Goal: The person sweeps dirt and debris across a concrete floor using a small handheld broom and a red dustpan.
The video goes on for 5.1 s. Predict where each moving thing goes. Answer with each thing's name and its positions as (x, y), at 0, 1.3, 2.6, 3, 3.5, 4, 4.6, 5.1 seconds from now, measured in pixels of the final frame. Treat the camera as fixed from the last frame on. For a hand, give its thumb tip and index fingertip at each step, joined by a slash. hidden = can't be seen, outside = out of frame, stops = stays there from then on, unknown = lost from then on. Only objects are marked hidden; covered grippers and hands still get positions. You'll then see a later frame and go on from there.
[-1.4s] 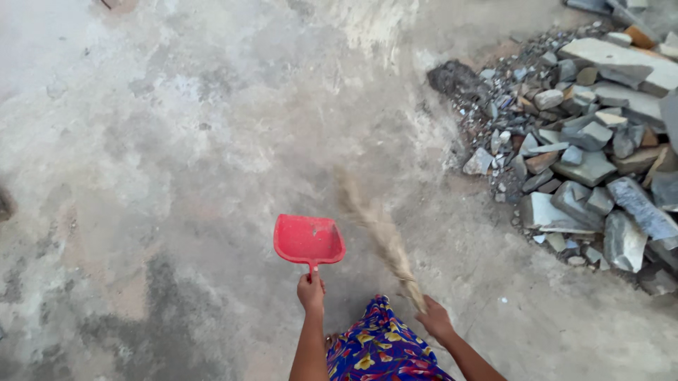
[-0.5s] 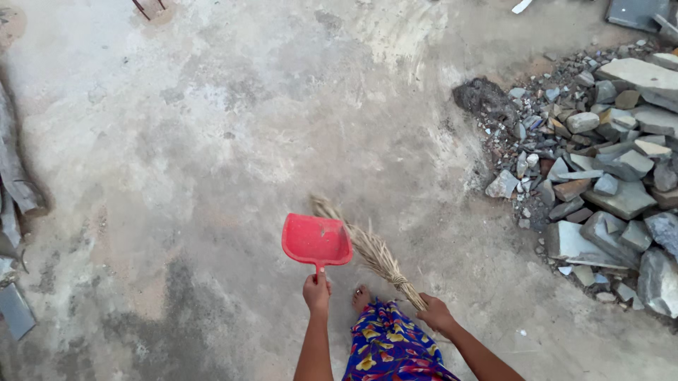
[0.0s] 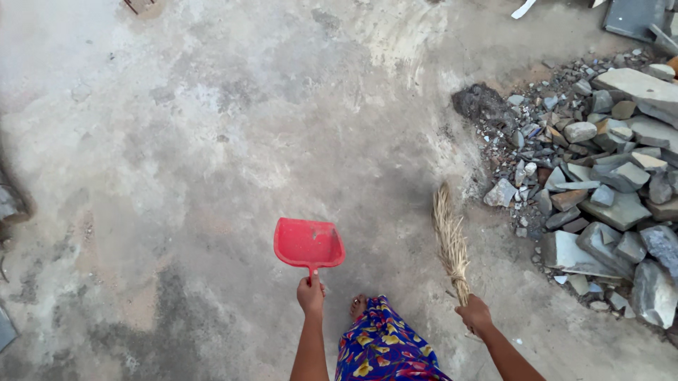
red plastic dustpan: (309, 243) (298, 214) (316, 201) (310, 198) (295, 195) (289, 195) (278, 193) (266, 222)
small straw hand broom: (451, 246) (366, 221) (376, 192) (452, 145) (360, 200) (426, 133) (328, 182) (390, 119)
left hand: (315, 267)/(319, 279) (306, 237)/(312, 249) (329, 220)/(336, 230) (322, 216)/(330, 225) (308, 211)/(316, 221) (302, 212)/(310, 220) (293, 210)/(302, 218) (283, 235)/(293, 241)
right hand: (451, 305)/(461, 302) (396, 280)/(399, 260) (434, 227)/(425, 208) (461, 194)/(472, 193) (402, 219)/(391, 204) (445, 184)/(455, 173) (381, 206)/(372, 191) (400, 158)/(408, 158)

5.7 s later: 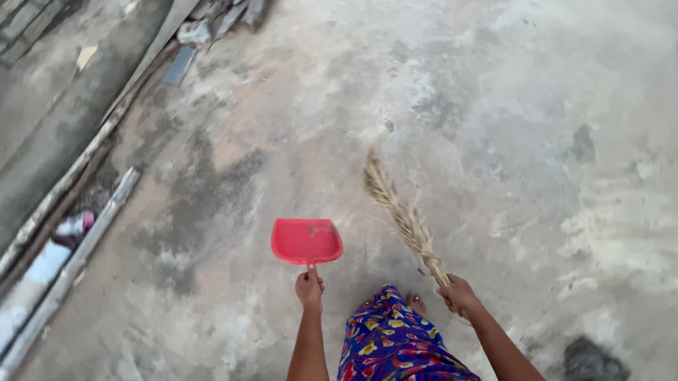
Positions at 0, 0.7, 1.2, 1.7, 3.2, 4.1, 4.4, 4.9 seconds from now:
red plastic dustpan: (306, 241) (295, 289) (294, 332) outside outside outside outside outside
small straw hand broom: (409, 223) (411, 220) (390, 249) (380, 281) (443, 344) (407, 372) (363, 336) (336, 324)
left hand: (311, 261)/(317, 272) (307, 304)/(317, 311) (309, 348)/(322, 351) outside outside outside outside outside
right hand: (435, 288)/(434, 281) (438, 278)/(441, 273) (412, 284)/(419, 287) (445, 313)/(449, 310) (493, 333)/(469, 325) (463, 356)/(432, 354) (429, 331)/(405, 325) (415, 342)/(395, 334)

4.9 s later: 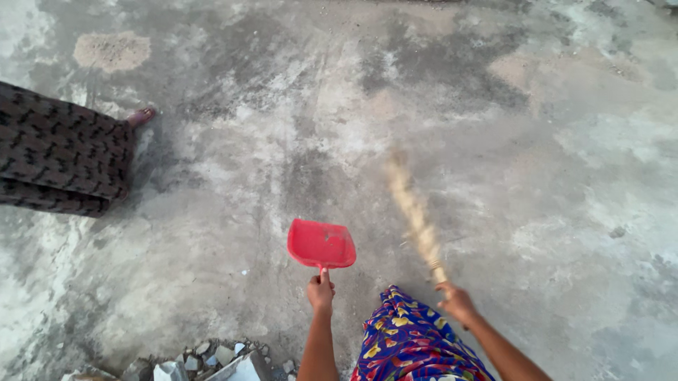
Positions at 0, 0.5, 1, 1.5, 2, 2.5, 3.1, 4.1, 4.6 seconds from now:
red plastic dustpan: (321, 244) (315, 232) (330, 213) (343, 191) (329, 181) (316, 154) (310, 156) (303, 144) (313, 134)
small straw hand broom: (420, 222) (401, 225) (433, 184) (417, 185) (449, 151) (377, 170) (416, 135) (439, 118) (354, 142)
left hand: (324, 264)/(330, 275) (320, 252)/(325, 263) (335, 231)/(339, 242) (347, 212)/(351, 223) (333, 199)/(337, 211) (316, 175)/(320, 186) (311, 175)/(315, 186) (304, 164)/(307, 176) (314, 154)/(317, 165)
right hand: (431, 301)/(430, 281) (427, 282)/(415, 268) (447, 260)/(444, 245) (452, 237)/(441, 226) (453, 220)/(452, 203) (398, 216)/(389, 203) (410, 198)/(414, 180) (415, 164)/(420, 152) (361, 171)/(349, 156)

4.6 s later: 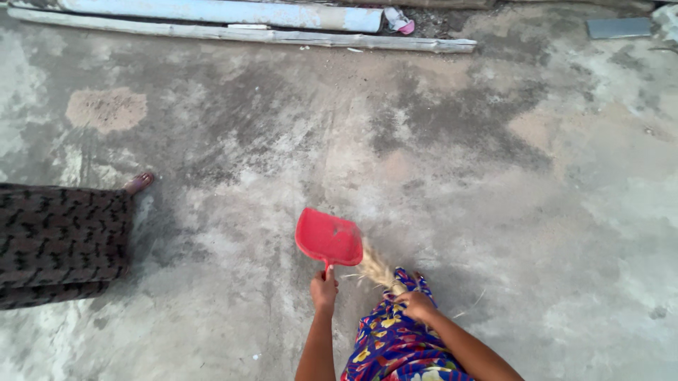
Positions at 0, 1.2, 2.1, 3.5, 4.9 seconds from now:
red plastic dustpan: (328, 238) (331, 207) (309, 177) (298, 181) (290, 185)
small straw hand broom: (379, 271) (392, 212) (360, 209) (409, 178) (405, 158)
left hand: (331, 264)/(334, 274) (334, 229)/(336, 240) (306, 201)/(306, 212) (296, 203)/(297, 214) (291, 205)/(294, 216)
right hand: (389, 309)/(374, 291) (414, 264)/(404, 245) (379, 263)/(370, 246) (410, 236)/(405, 219) (386, 211)/(391, 191)

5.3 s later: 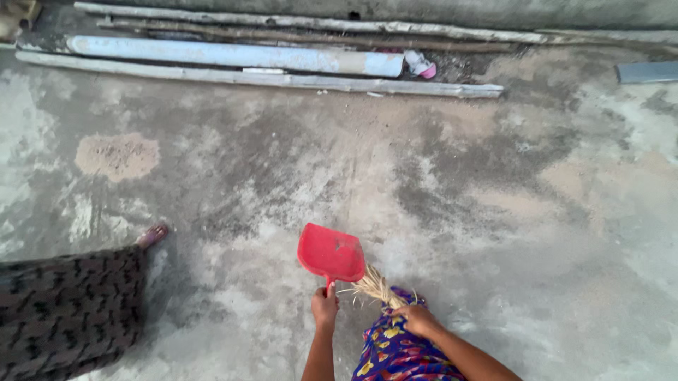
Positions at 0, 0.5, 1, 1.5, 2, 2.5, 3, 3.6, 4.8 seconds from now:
red plastic dustpan: (331, 254) (329, 248) (342, 227) (317, 196) (312, 183) (303, 185) (299, 183) (301, 178) (289, 142)
small straw hand broom: (376, 287) (476, 218) (386, 225) (434, 201) (359, 195) (396, 186) (360, 183) (404, 164) (423, 144)
left hand: (333, 279)/(336, 289) (334, 272)/(335, 283) (346, 251)/(344, 259) (319, 222)/(317, 232) (313, 207)/(311, 217) (303, 207)/(302, 217) (300, 204)/(300, 215) (303, 199)/(301, 210) (290, 163)/(288, 174)
right hand: (398, 323)/(379, 308) (458, 266)/(458, 245) (423, 295)/(411, 280) (437, 263)/(432, 245) (379, 269)/(373, 251) (397, 245)/(396, 225) (373, 254)/(369, 233) (397, 210)/(401, 191) (392, 189)/(403, 172)

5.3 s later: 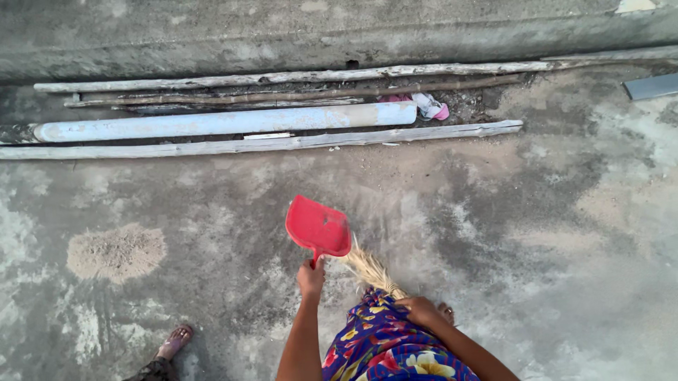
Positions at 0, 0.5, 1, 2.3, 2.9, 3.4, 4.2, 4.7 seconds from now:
red plastic dustpan: (319, 226) (304, 229) (317, 218) (301, 213) (309, 197) (289, 172) (283, 160) (270, 162)
small straw hand broom: (371, 270) (458, 226) (366, 258) (359, 214) (426, 183) (334, 205) (321, 204) (372, 161)
left hand: (323, 253)/(320, 262) (309, 253)/(307, 262) (320, 244)/(317, 251) (306, 236)/(304, 245) (313, 218)/(312, 229) (289, 193)/(285, 204) (281, 180)/(277, 189) (269, 181)/(266, 192)
right hand: (402, 314)/(382, 298) (436, 273)/(439, 247) (388, 306)/(374, 283) (374, 264)/(366, 239) (414, 248)/(416, 224) (342, 244)/(335, 223) (323, 248)/(320, 226) (353, 193)/(363, 181)

